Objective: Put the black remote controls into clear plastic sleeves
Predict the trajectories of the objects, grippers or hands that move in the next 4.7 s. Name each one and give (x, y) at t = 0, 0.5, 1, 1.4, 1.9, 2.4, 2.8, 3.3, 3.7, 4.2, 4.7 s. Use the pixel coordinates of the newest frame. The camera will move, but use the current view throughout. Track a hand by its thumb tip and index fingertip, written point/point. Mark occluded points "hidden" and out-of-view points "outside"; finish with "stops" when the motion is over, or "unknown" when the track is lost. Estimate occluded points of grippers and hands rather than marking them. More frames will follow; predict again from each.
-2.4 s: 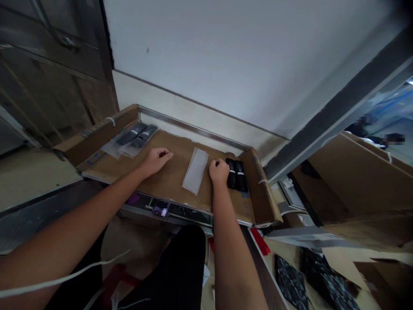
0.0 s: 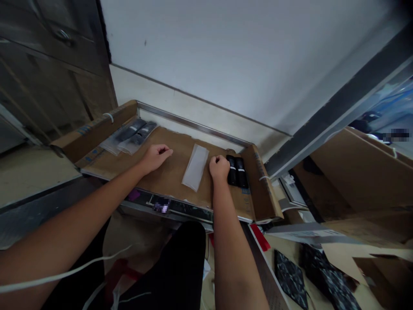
black remote control: (141, 134) (141, 134) (141, 134) (141, 134) (141, 134) (141, 134) (141, 131) (152, 141) (164, 152) (178, 161) (169, 143)
clear plastic sleeve: (137, 138) (137, 138) (137, 138) (137, 138) (137, 138) (137, 138) (138, 133) (150, 142) (162, 152) (178, 161) (167, 140)
left hand: (173, 151)/(170, 156) (173, 151)/(170, 156) (175, 155)/(172, 159) (178, 161)/(174, 164) (178, 159)/(173, 163) (176, 159)/(172, 164) (148, 145)/(148, 135) (148, 147)/(151, 138) (150, 156)/(151, 150) (163, 173)/(170, 163) (165, 163)/(164, 151)
right hand: (216, 158)/(213, 161) (215, 158)/(213, 161) (209, 157)/(211, 162) (206, 158)/(208, 165) (196, 180)/(193, 181) (206, 177)/(204, 172) (205, 176)/(202, 173) (201, 179)/(199, 175) (208, 178)/(205, 180) (193, 152)/(188, 161) (178, 116)/(176, 132)

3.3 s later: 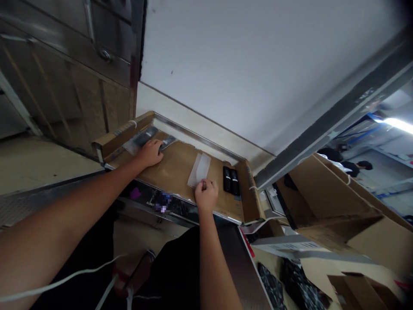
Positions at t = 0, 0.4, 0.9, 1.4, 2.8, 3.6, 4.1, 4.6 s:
black remote control: (162, 146) (172, 157) (186, 167) (181, 151) (172, 151) (173, 152) stops
clear plastic sleeve: (161, 147) (172, 157) (188, 167) (183, 149) (210, 163) (198, 171) stops
left hand: (161, 152)/(164, 144) (162, 160)/(163, 154) (174, 175)/(180, 167) (176, 167)/(175, 157) (170, 160)/(168, 158) (171, 161)/(168, 160) (171, 161)/(169, 160) (176, 160)/(170, 159)
right hand: (204, 183)/(202, 180) (210, 183)/(207, 185) (203, 161)/(197, 168) (196, 133)/(191, 144) (218, 142)/(216, 141) (193, 159)/(203, 157) (192, 165)/(201, 164) (213, 157)/(215, 155)

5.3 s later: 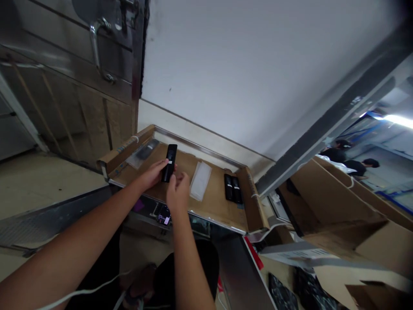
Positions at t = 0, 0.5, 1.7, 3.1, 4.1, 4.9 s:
black remote control: (170, 164) (216, 174) (221, 181) stops
black remote control: (148, 150) (148, 150) (148, 150) (148, 150) (161, 159) (167, 166)
clear plastic sleeve: (143, 154) (143, 154) (143, 154) (143, 154) (160, 160) (166, 167)
left hand: (170, 161)/(173, 164) (165, 160)/(168, 163) (167, 164)/(168, 164) (167, 164)/(168, 164) (163, 164)/(157, 159) (169, 171)/(160, 164)
right hand: (176, 178)/(181, 173) (208, 181)/(212, 182) (217, 186)/(222, 186) (213, 181)/(217, 180) (214, 187)/(215, 183) (216, 185)/(218, 181)

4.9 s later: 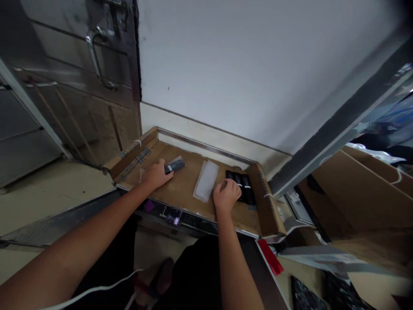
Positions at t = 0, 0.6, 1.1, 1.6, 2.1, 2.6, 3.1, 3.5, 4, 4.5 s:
black remote control: (171, 167) (180, 172) (174, 168) (166, 163) (159, 152) stops
clear plastic sleeve: (170, 168) (181, 170) (175, 165) (172, 149) (198, 118) (216, 177) (204, 183) stops
left hand: (173, 172)/(164, 165) (176, 179)/(173, 173) (177, 176)/(174, 170) (170, 168)/(170, 163) (163, 162)/(162, 162) stops
right hand: (223, 185)/(224, 181) (200, 174)/(196, 181) (187, 164)/(185, 172) (184, 134)/(184, 143) (238, 116)/(233, 121) (238, 183)/(239, 183) (229, 187)/(230, 190) stops

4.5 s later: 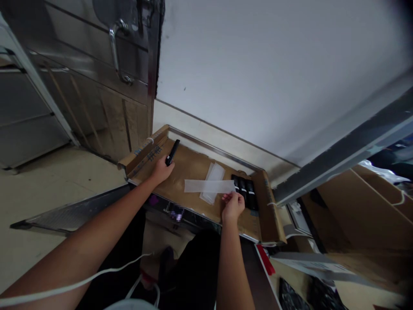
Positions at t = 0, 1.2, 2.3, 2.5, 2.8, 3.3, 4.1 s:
clear plastic sleeve: (210, 186) (210, 186) (226, 184) (219, 183) (208, 181) (199, 183) (196, 183)
right hand: (233, 192)/(234, 194) (233, 192)/(234, 194) (243, 172)/(246, 170) unknown

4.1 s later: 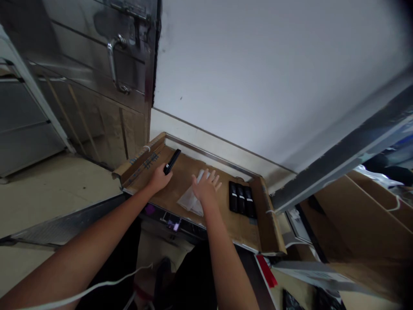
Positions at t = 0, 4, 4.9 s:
black remote control: (172, 163) (223, 196) (226, 192)
left hand: (171, 172)/(170, 171) (165, 180)/(166, 181) (179, 182)/(177, 184)
right hand: (193, 178)/(207, 172) (222, 205)/(232, 199) (224, 199)/(227, 193)

